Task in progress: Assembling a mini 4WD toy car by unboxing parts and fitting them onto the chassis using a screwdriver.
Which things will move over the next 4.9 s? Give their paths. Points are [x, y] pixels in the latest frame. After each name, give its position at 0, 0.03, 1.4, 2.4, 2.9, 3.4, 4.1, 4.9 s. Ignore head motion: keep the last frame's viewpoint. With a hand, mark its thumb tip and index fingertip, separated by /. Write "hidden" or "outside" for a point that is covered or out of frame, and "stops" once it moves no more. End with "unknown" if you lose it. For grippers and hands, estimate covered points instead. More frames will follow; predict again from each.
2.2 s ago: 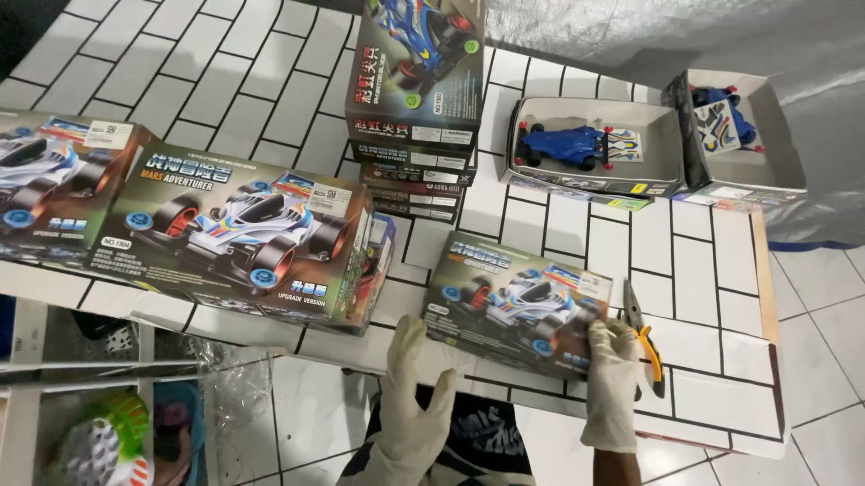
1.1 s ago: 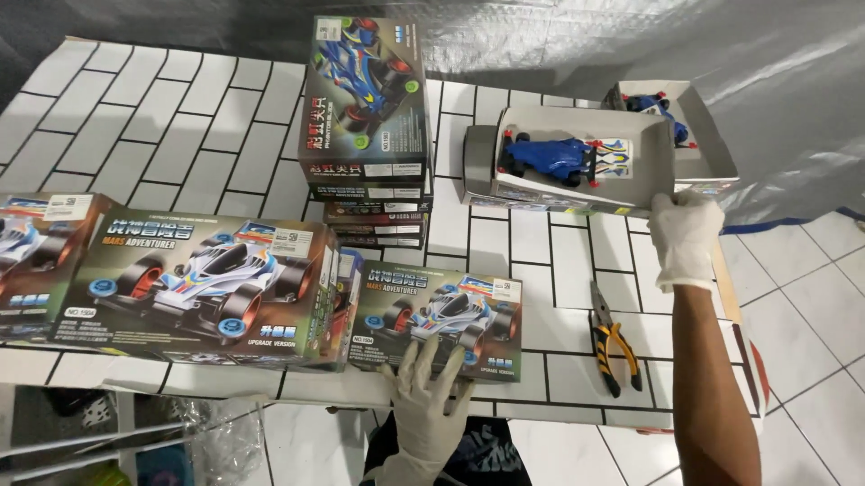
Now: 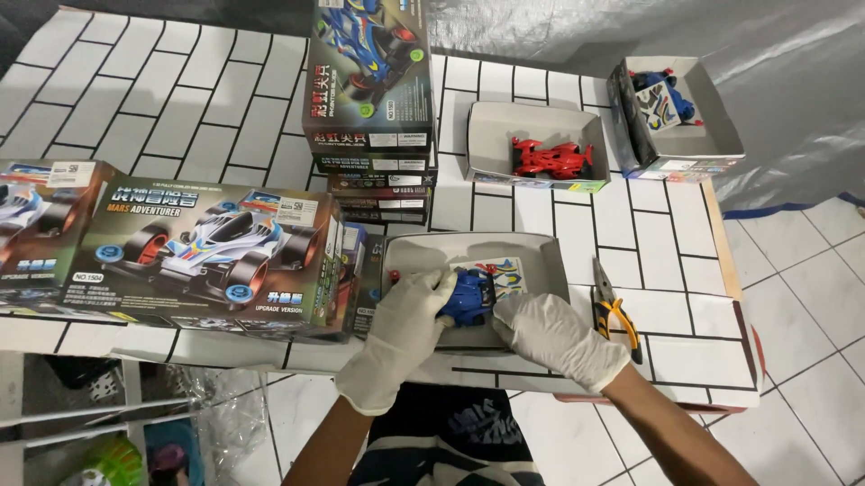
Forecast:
blue car body shell: [462, 296] [462, 295] [459, 296] [462, 297] [459, 299] [456, 299] [433, 293] [516, 277]
black car chassis: [459, 311] [460, 311] [466, 314] [468, 313] [468, 314] [468, 313] [449, 309] [437, 285]
left hand: [450, 324]/[454, 276] [449, 324]/[454, 277] [450, 323]/[456, 275] [451, 324]/[455, 278] [456, 322]/[460, 275] [460, 323]/[455, 273] [432, 337]/[424, 255] [440, 303]/[421, 306]
right hand: [496, 322]/[505, 321] [503, 322]/[510, 320] [487, 266]/[481, 258] [485, 299]/[484, 287] [491, 292]/[489, 287] [497, 294]/[492, 291] [482, 306]/[467, 263] [562, 313]/[564, 280]

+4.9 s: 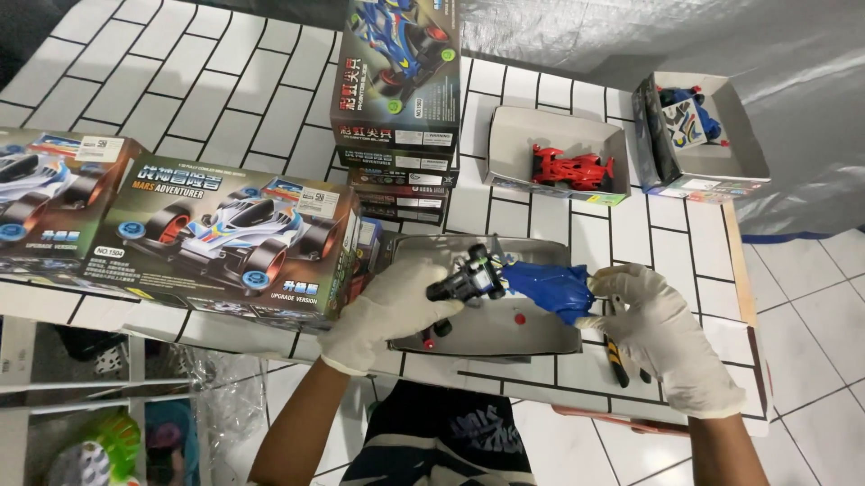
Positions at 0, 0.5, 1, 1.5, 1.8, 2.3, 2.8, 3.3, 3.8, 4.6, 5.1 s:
blue car body shell: [550, 288] [526, 293] [526, 268] stops
black car chassis: [457, 288] [466, 257] [479, 255] [432, 272] [435, 272] [426, 264] [429, 258] [436, 255] [435, 259] [450, 261] [436, 269]
left hand: [459, 307]/[439, 308] [448, 280]/[442, 253] [470, 329]/[472, 279] [457, 291]/[446, 259] [437, 286]/[460, 261] [447, 291]/[458, 266] [457, 272]/[445, 248] [465, 252]/[435, 241] [439, 268]/[427, 221] [462, 252]/[472, 270] [432, 283]/[425, 247]
right hand: [581, 326]/[585, 293] [522, 294]/[529, 303] [476, 300]/[448, 273] [493, 281]/[490, 283] [476, 296]/[475, 296] [475, 293]/[482, 294] [461, 305]/[464, 312] [453, 317]/[459, 313] [463, 292]/[458, 277] [459, 312]/[451, 305] [498, 302]/[490, 284]

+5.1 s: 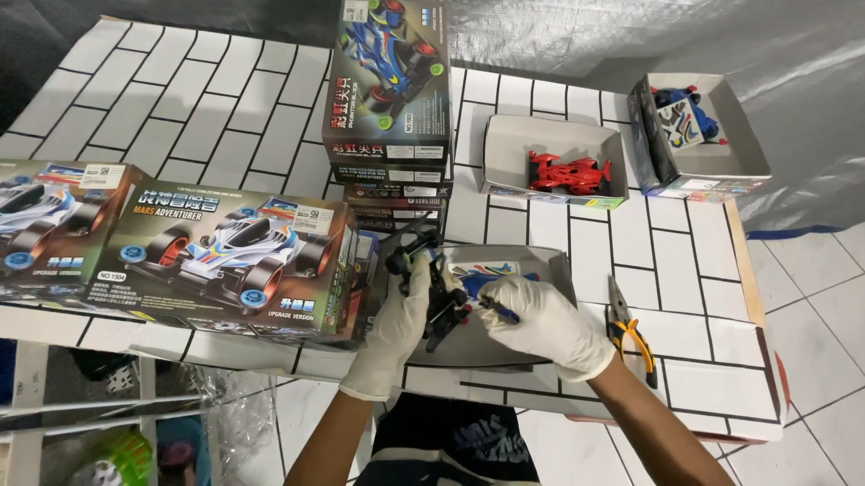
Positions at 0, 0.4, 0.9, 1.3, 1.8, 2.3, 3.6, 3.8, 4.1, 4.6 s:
black car chassis: [430, 283] [431, 286] [436, 285] [450, 283] [466, 285] [454, 286] [449, 297] stops
left hand: [427, 297]/[419, 262] [433, 297]/[447, 274] [471, 296]/[454, 278] [475, 336]/[465, 295] [460, 317]/[449, 301] [443, 312]/[442, 300] [521, 330]/[524, 327] [532, 330]/[526, 330] [529, 339]/[525, 334] [478, 346]/[503, 316]
right hand: [492, 314]/[483, 297] [458, 302]/[455, 294] [487, 296]/[487, 276] [480, 305]/[475, 296] [486, 322]/[488, 315] [521, 331]/[490, 319] [516, 344]/[525, 322] [520, 344]/[529, 331] [530, 318]/[539, 305] [487, 352]/[465, 342]

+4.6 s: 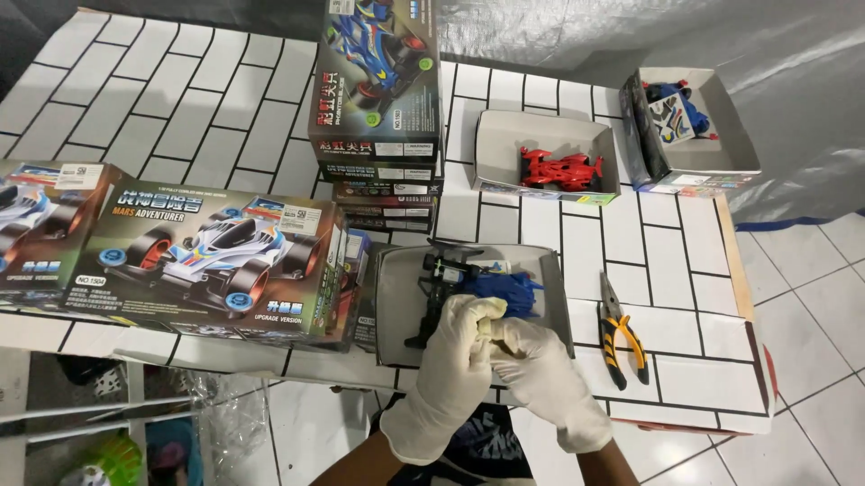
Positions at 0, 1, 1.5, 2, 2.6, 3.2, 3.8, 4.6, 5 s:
black car chassis: [443, 288] [443, 288] [443, 288] [453, 296] [450, 293] [458, 306] [413, 317] [496, 345] [492, 353]
left hand: [473, 341]/[498, 311] [499, 332]/[496, 306] [530, 323]/[529, 308] [437, 309]/[415, 281] [437, 323]/[414, 272] [460, 337]/[415, 245] [391, 288]/[395, 296] [466, 336]/[470, 300] [456, 339]/[452, 311]
right hand: [482, 348]/[460, 337] [497, 339]/[499, 308] [532, 340]/[548, 329] [517, 319]/[508, 296] [445, 307]/[437, 304] [483, 280]/[473, 271] [574, 270]/[558, 263] [471, 318]/[473, 301] [460, 322]/[470, 313]

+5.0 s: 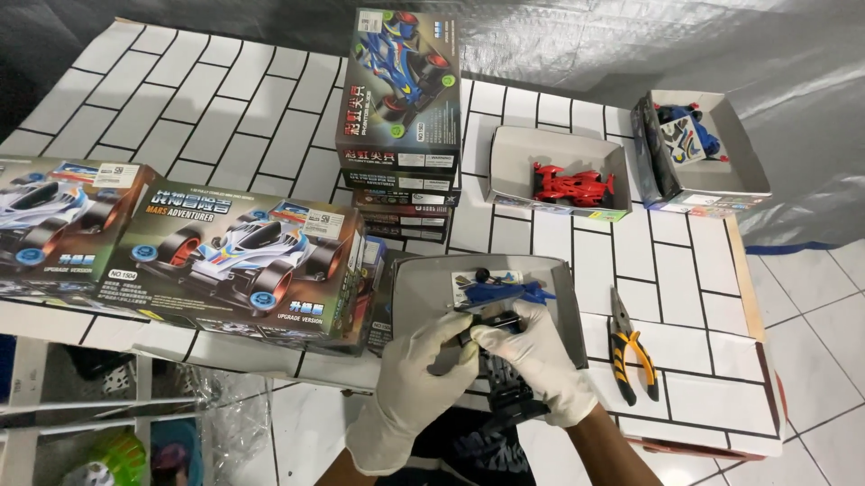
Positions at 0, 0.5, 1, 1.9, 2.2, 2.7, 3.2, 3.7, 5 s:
black car chassis: [506, 362] [563, 334] [496, 314] [493, 313] [478, 306] [479, 293] stops
metal axle with wheel: [468, 335] [511, 304] [450, 308] [436, 310] [433, 309] [461, 333] [447, 338] hidden [467, 320]
left hand: [470, 346]/[467, 319] [404, 346]/[409, 340] [455, 323]/[446, 306] [445, 338]/[420, 340] [431, 323]/[417, 329] [471, 323]/[480, 323] [459, 327]/[468, 329] [440, 312]/[461, 315] [473, 329]/[473, 313]
right hand: [473, 331]/[483, 323] [534, 294]/[534, 289] [448, 298]/[455, 281] [447, 318]/[467, 304] [500, 259]/[479, 258] [461, 335]/[461, 316] [472, 331]/[478, 326] [444, 317]/[446, 308] [490, 342]/[500, 320]

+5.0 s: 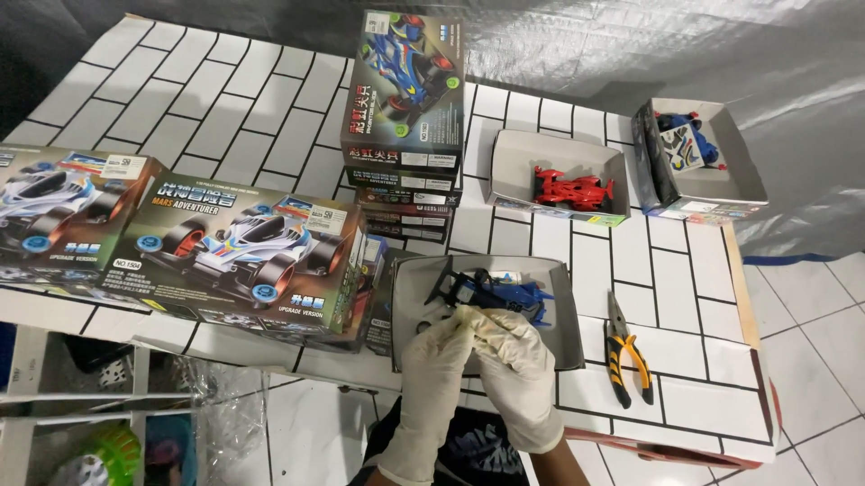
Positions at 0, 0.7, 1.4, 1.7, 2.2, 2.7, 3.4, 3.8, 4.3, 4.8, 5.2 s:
black car chassis: [480, 294] [480, 294] [496, 278] [471, 278] [482, 315] [459, 319] [460, 326] [460, 324] [461, 321] [462, 284] [404, 297]
left hand: [473, 327]/[472, 312] [457, 337]/[449, 356] [466, 267]/[444, 235] [466, 275]/[466, 258] [482, 309]/[482, 306] [453, 307]/[460, 313] [459, 321]/[437, 349] [456, 317]/[443, 339] [452, 319]/[432, 341] [455, 288]/[451, 298] [494, 306]/[480, 310]
right hand: [489, 342]/[499, 319] [466, 331]/[445, 320] [513, 298]/[520, 287] [494, 295]/[508, 279] [494, 304]/[486, 279] [506, 325]/[502, 310] [502, 298]/[501, 279] [468, 317]/[457, 323] [462, 318]/[462, 321] [518, 319]/[513, 302] [581, 286]/[573, 273]

